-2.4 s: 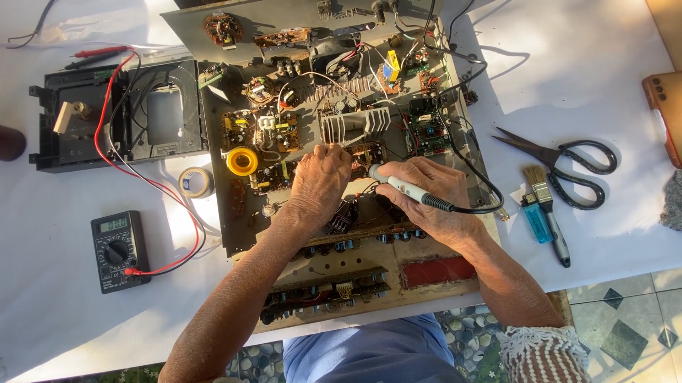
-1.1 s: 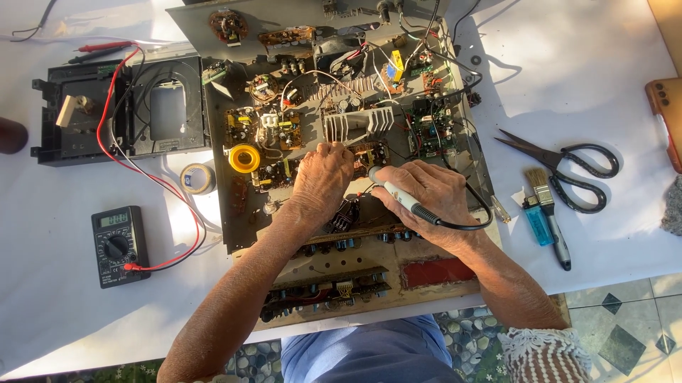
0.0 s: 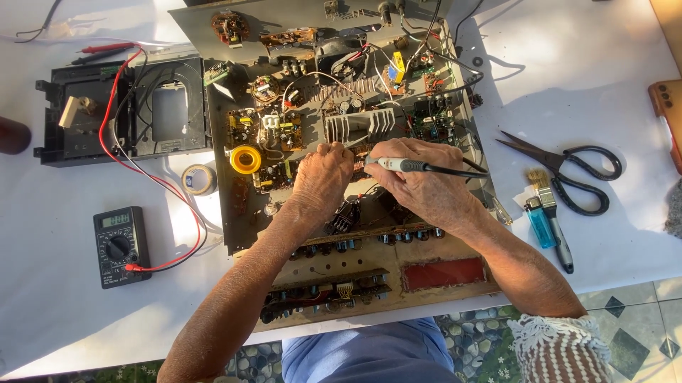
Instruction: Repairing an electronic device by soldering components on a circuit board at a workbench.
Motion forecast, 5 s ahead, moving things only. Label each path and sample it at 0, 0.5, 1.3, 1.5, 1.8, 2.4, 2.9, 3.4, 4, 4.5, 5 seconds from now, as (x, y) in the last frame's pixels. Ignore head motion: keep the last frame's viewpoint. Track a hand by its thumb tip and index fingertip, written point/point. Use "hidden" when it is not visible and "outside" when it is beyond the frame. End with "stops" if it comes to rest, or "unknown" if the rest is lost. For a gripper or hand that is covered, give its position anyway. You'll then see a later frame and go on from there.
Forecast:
white and grey soldering iron: (392, 164) (386, 162) (381, 153) (379, 151) (377, 153) (379, 153) (380, 151) (395, 151) (404, 155) (408, 158) (440, 142)
right hand: (370, 164)/(378, 162) (363, 160)/(372, 157) (363, 151)/(369, 151) (362, 150)/(370, 153) (360, 151)/(368, 156) (363, 148)/(373, 160) (364, 147)/(375, 162) (373, 151)/(376, 151) (379, 165)/(384, 152) (380, 159)/(385, 148) (409, 136)/(410, 130)

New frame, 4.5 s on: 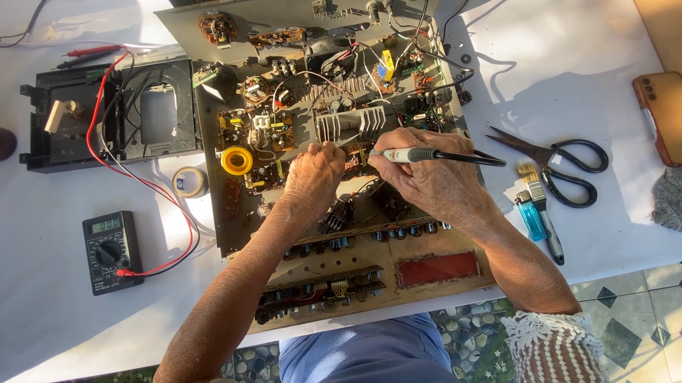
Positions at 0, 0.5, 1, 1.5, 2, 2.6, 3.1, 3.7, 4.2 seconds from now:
white and grey soldering iron: (400, 155) (431, 139) (437, 138) (452, 137) (455, 147) (478, 144) (471, 149) (465, 150) (462, 152)
left hand: (325, 174)/(335, 158) (327, 179)/(336, 159) (327, 179)/(337, 160) (329, 174)/(335, 162) (333, 177)/(335, 164) (330, 177)/(335, 161) (335, 181)/(333, 164) stops
right hand: (372, 157)/(377, 146) (401, 134)/(401, 127) (406, 135)/(409, 127) (422, 149)/(421, 133) (422, 152)/(425, 131) (440, 141)/(445, 134) (438, 142)/(440, 130) (434, 145)/(435, 139) (432, 151)/(436, 140)

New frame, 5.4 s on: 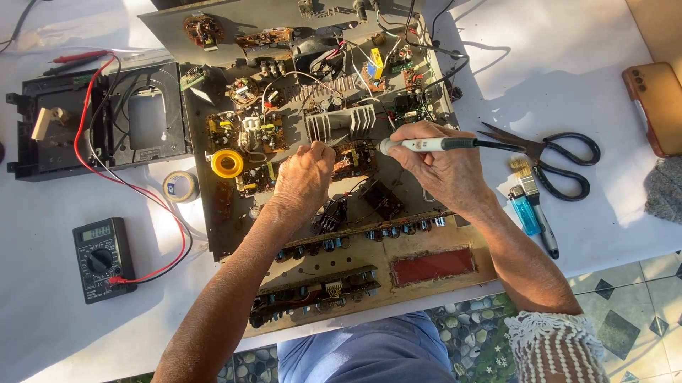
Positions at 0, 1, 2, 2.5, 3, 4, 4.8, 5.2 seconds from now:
white and grey soldering iron: (421, 145) (374, 130) (372, 140) (373, 143) (376, 168) (382, 164) (382, 190) (388, 191)
left hand: (325, 177)/(325, 163) (326, 178)/(325, 163) (324, 179)/(323, 162) (326, 180)/(323, 158) (324, 179)/(319, 170) (326, 173)/(313, 175) (349, 215)/(333, 213) (380, 252)/(341, 200)
right hand: (388, 158)/(391, 131) (357, 136)/(367, 136) (343, 148)/(350, 142) (343, 149)/(347, 145) (351, 165)/(349, 161) (358, 167)/(357, 163) (354, 191)/(349, 179) (360, 191)/(356, 179)

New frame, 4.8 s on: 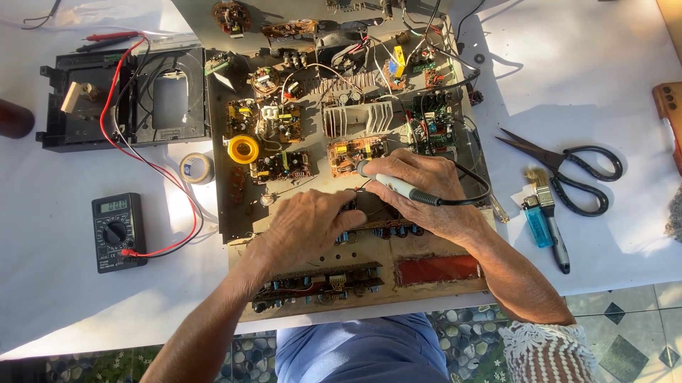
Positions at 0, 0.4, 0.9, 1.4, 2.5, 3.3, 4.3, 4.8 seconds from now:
white and grey soldering iron: (394, 184) (401, 186) (404, 183) (405, 187) (406, 189) (400, 202) stops
left hand: (359, 208)/(343, 205) (387, 248)/(352, 193) (391, 254)/(354, 191) (384, 249)/(355, 193) (372, 242)/(350, 198) stops
right hand: (366, 183)/(363, 171) (373, 184)/(369, 172) (377, 181)/(372, 169) (377, 177)/(373, 169) (374, 182)/(376, 173) (374, 188)/(372, 183) (370, 191)/(375, 175) (370, 189)/(371, 176)

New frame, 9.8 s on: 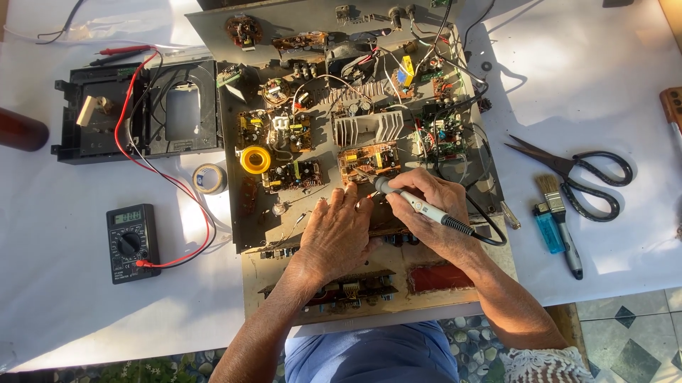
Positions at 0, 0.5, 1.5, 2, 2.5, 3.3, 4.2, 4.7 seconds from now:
right hand: (390, 194)/(390, 185) (390, 193)/(397, 200) (390, 196)/(388, 187) (392, 194)/(393, 186) (391, 191)/(392, 181) (385, 200)/(386, 188) (393, 193)/(394, 183) (395, 188)/(399, 183)

